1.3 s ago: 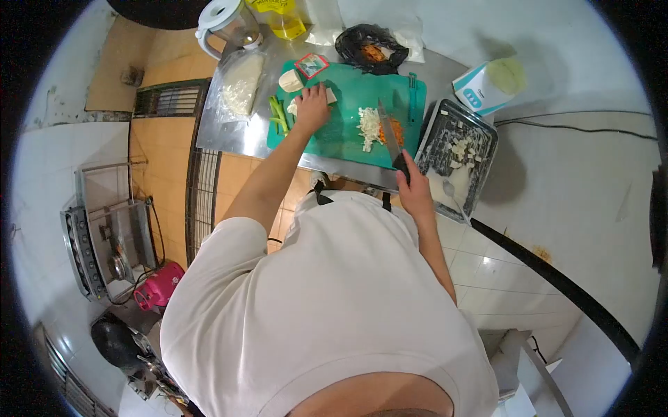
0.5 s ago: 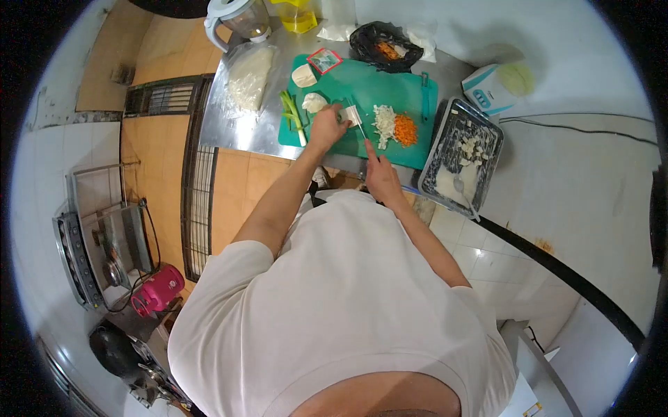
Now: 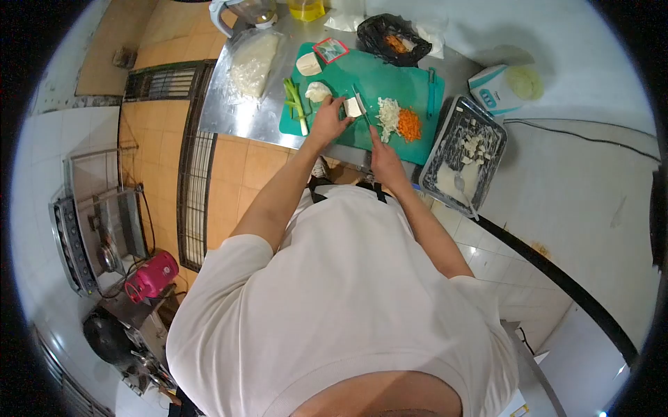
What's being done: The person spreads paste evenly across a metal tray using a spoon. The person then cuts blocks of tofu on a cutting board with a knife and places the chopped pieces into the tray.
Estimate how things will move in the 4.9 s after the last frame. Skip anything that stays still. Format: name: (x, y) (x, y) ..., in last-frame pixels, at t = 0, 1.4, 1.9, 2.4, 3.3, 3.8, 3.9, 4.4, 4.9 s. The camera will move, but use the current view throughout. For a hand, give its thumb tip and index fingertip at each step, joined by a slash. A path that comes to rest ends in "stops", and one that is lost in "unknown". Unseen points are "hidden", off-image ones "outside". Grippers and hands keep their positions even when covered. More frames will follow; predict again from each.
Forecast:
kitchen knife with black handle: (366, 120) (359, 127) (358, 133) (392, 129) (386, 135) (386, 133) (384, 133) (371, 127) (370, 133)
left hand: (351, 118)/(343, 97) (347, 121)/(341, 100) (345, 121)/(341, 100) (363, 113)/(348, 97) (360, 118)/(361, 95) (360, 120)/(358, 109) (357, 120)/(356, 108) (356, 120)/(355, 112) (352, 121)/(350, 114)
right hand: (374, 151)/(374, 126) (368, 161)/(368, 132) (365, 164)/(370, 138) (394, 161)/(402, 135) (392, 168)/(394, 143) (394, 160)/(389, 136) (394, 161)/(388, 137) (382, 156)/(379, 132) (384, 163)/(380, 139)

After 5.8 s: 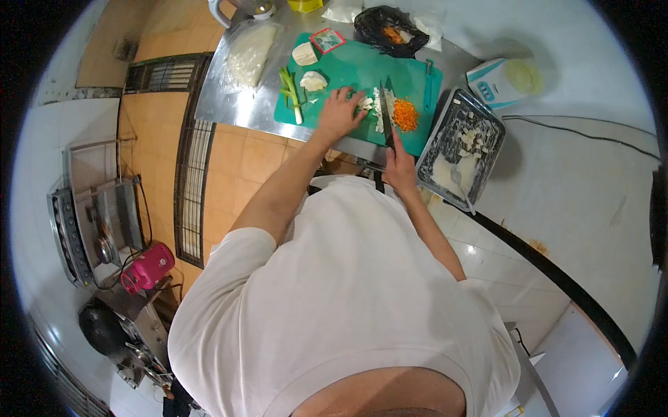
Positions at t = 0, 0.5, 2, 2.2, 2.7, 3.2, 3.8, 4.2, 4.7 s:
kitchen knife with black handle: (386, 120) (384, 122) (366, 131) (368, 131) (403, 134) (461, 156) (476, 172) (429, 143) (418, 153)
small white tofu slab: (364, 103) hidden (358, 103) (359, 103) (396, 104) (465, 128) hidden hidden hidden
left hand: (363, 112)/(362, 92) (360, 111)/(361, 101) (359, 121)/(357, 96) (359, 120)/(358, 95) (398, 118)/(402, 94) (460, 138)/(473, 120) (442, 122)/(446, 108) (378, 112)/(375, 83) (359, 108)/(362, 101)
right hand: (390, 150)/(396, 126) (388, 154)/(394, 130) (375, 153)/(375, 133) (376, 153)/(374, 133) (408, 161)/(410, 139) (456, 180)/(463, 163) (470, 185)/(480, 169) (431, 167)/(436, 148) (415, 179)/(424, 161)

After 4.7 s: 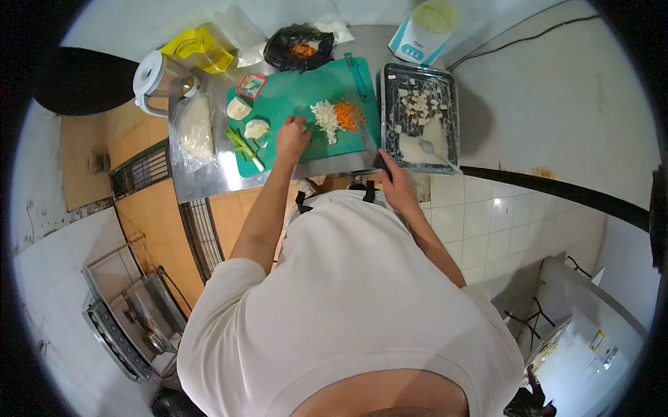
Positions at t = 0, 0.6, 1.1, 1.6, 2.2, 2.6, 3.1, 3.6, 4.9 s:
kitchen knife with black handle: (372, 146) (434, 137) (445, 133) (461, 134) (452, 124) (448, 125) (456, 128) (469, 124) (470, 121)
pile of diced tofu: (421, 104) (421, 104) (419, 103) (419, 102) (419, 99) (420, 97) (421, 95) (422, 91) (424, 91)
left hand: (304, 132)/(303, 124) (301, 135)/(300, 128) (330, 113)/(334, 110) (367, 105)/(371, 104) (356, 111)/(361, 106) (348, 111)/(352, 107) stops
right hand: (380, 172)/(381, 150) (449, 157)/(444, 140) (463, 150)/(457, 135) (481, 149)/(469, 132) (472, 135)/(463, 120) (469, 136)/(457, 123) (482, 139)/(469, 125) (492, 138)/(480, 122) (496, 127)/(482, 116)

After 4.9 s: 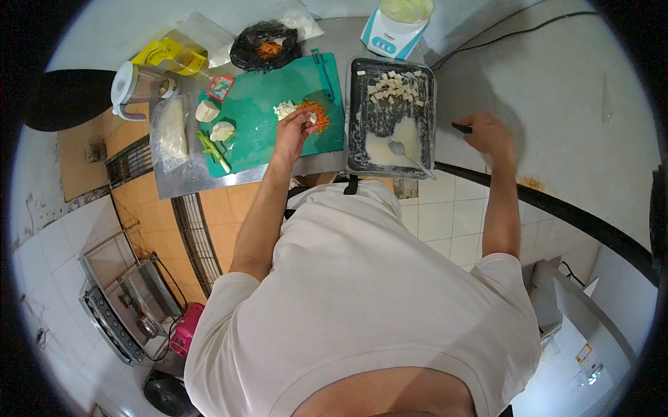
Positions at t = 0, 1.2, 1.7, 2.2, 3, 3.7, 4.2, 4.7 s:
kitchen knife with black handle: (443, 123) (397, 111) (371, 103) (370, 109) (403, 110) (312, 104) (266, 121) (243, 140)
large white tofu block: (207, 111) (207, 111) (207, 111) (207, 111) (207, 111) (202, 113) (204, 109) (238, 138)
left hand: (307, 113)/(312, 109) (304, 113)/(310, 109) (299, 113)/(305, 108) (294, 116)/(301, 110) (379, 98)/(371, 78) (213, 120)/(192, 110) (211, 114)/(200, 102) (247, 143)/(234, 130)
right hand: (473, 130)/(458, 118) (416, 134)/(411, 116) (385, 128)/(385, 107) (386, 139)/(387, 119) (410, 140)/(416, 120) (326, 136)/(331, 115) (275, 152)/(281, 129) (258, 167)/(250, 141)

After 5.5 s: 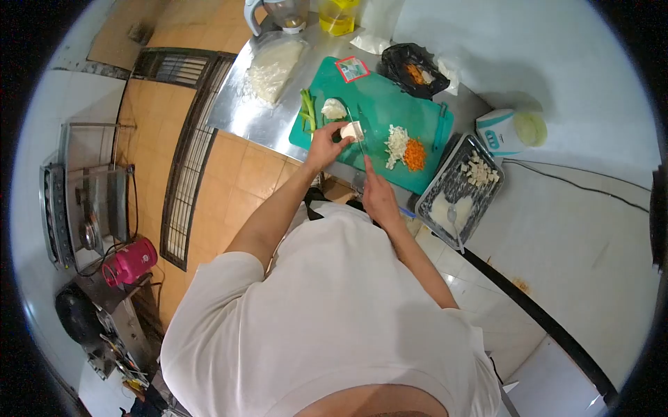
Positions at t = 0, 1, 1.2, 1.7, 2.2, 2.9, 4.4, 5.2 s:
kitchen knife with black handle: (362, 146) (360, 148) (360, 147) (357, 150) (356, 149) (355, 151) (407, 150) (404, 150)
large white tofu block: (352, 131) (352, 133) (353, 133) (351, 134) (352, 133) (353, 134) hidden (345, 82)
left hand: (353, 139)/(347, 123) (347, 135)/(344, 125) (347, 135)/(343, 126) (347, 135)/(344, 128) (346, 133)/(343, 127) (346, 136)/(340, 123) (343, 96)/(347, 80) (345, 91)/(346, 71)
right hand: (365, 183)/(368, 155) (365, 175)/(367, 150) (364, 171)/(366, 146) (360, 180)/(363, 154) (357, 181)/(363, 154) (357, 183)/(364, 156) (400, 184)/(415, 163) (397, 187)/(411, 166)

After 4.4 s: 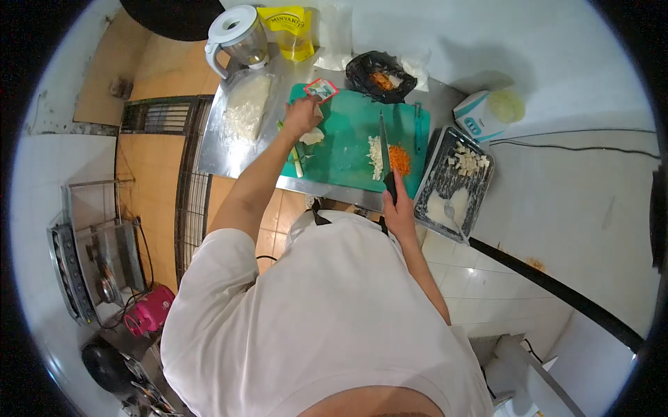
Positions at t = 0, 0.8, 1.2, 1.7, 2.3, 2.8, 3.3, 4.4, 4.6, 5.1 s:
kitchen knife with black handle: (386, 158) (384, 159) (382, 164) (381, 166) (382, 166) (351, 160) (343, 161) stops
small white tofu slice: hidden hidden hidden hidden (332, 111) (338, 147) stops
left hand: (317, 119)/(318, 103) (318, 114)/(315, 95) (318, 117)/(314, 96) (320, 114)/(316, 97) (335, 123)/(329, 104) (343, 154)/(336, 142) (335, 146)/(333, 144) stops
right hand: (386, 193)/(396, 169) (384, 197)/(394, 173) (382, 200)/(392, 175) (381, 201)/(393, 178) (382, 201)/(392, 177) (359, 193)/(361, 165) (353, 195)/(353, 167) (350, 189)/(350, 163) stops

